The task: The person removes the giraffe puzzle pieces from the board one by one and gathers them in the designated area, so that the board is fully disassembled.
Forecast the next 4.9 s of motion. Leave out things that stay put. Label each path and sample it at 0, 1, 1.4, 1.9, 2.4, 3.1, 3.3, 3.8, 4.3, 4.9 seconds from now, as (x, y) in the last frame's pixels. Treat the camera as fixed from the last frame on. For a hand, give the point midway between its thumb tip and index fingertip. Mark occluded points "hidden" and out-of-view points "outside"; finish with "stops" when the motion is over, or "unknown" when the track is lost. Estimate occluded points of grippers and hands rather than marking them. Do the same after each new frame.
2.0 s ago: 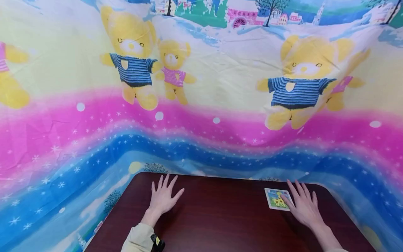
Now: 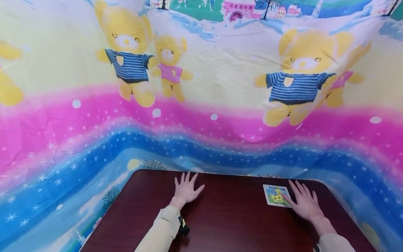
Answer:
giraffe puzzle board: (278, 196) (278, 196) (277, 195) (272, 195) (260, 199) (247, 203) (246, 204) (234, 208) (217, 210) (211, 209)
blue and white puzzle piece: (270, 189) (270, 189) (269, 188) (264, 188) (253, 192) (240, 196) (240, 196) (227, 201) (210, 203) (204, 202)
yellow and blue giraffe head puzzle piece: (276, 190) (276, 190) (276, 189) (271, 189) (260, 192) (247, 197) (246, 197) (234, 201) (217, 203) (211, 202)
blue puzzle piece with red spot: (283, 190) (283, 190) (282, 190) (278, 190) (266, 193) (253, 197) (253, 197) (240, 201) (223, 202) (218, 201)
left hand: (203, 180) (260, 205) (273, 214) (271, 211) (257, 215) (240, 208) (238, 206) (226, 210) (209, 213) (204, 212)
right hand: (289, 188) (289, 193) (287, 195) (281, 196) (268, 201) (258, 203) (257, 206) (245, 211) (227, 212) (218, 204)

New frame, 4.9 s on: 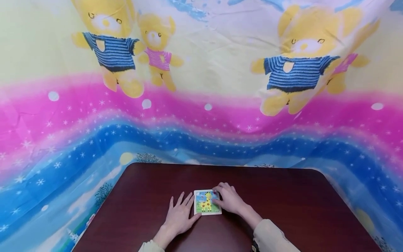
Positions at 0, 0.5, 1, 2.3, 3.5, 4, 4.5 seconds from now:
blue and white puzzle piece: (200, 195) (200, 195) (200, 195) (200, 195) (201, 194) (210, 186) (223, 182)
right hand: (214, 198) (205, 196) (204, 197) (202, 197) (201, 195) (212, 186) (227, 182)

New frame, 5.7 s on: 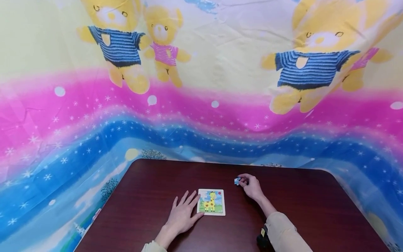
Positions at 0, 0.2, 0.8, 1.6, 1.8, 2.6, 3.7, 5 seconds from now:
yellow and blue giraffe head puzzle piece: (212, 195) (212, 195) (212, 195) (212, 195) (212, 195) (212, 195) (212, 194) (236, 180)
right hand: (241, 181) (242, 182) (242, 180) (222, 189) (216, 193) (209, 199) (209, 196) (238, 179)

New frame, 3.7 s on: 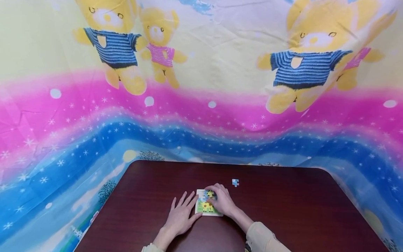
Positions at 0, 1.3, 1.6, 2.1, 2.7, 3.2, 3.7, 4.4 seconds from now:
yellow and blue giraffe head puzzle piece: (210, 194) (234, 179) (246, 178) (261, 179) (262, 182) (263, 183) stops
right hand: (207, 196) (236, 179) (248, 177) (264, 178) (266, 181) (266, 183) (265, 183) (243, 185)

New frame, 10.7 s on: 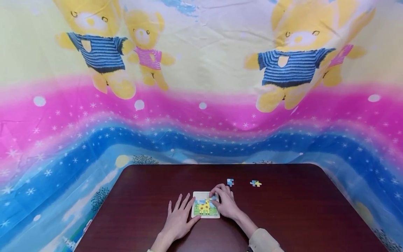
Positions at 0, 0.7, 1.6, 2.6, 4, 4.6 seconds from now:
blue puzzle piece with red spot: (214, 197) (215, 196) (215, 197) (243, 184) (283, 184) (282, 185)
right hand: (213, 201) (212, 198) (213, 198) (245, 185) (287, 183) (284, 183)

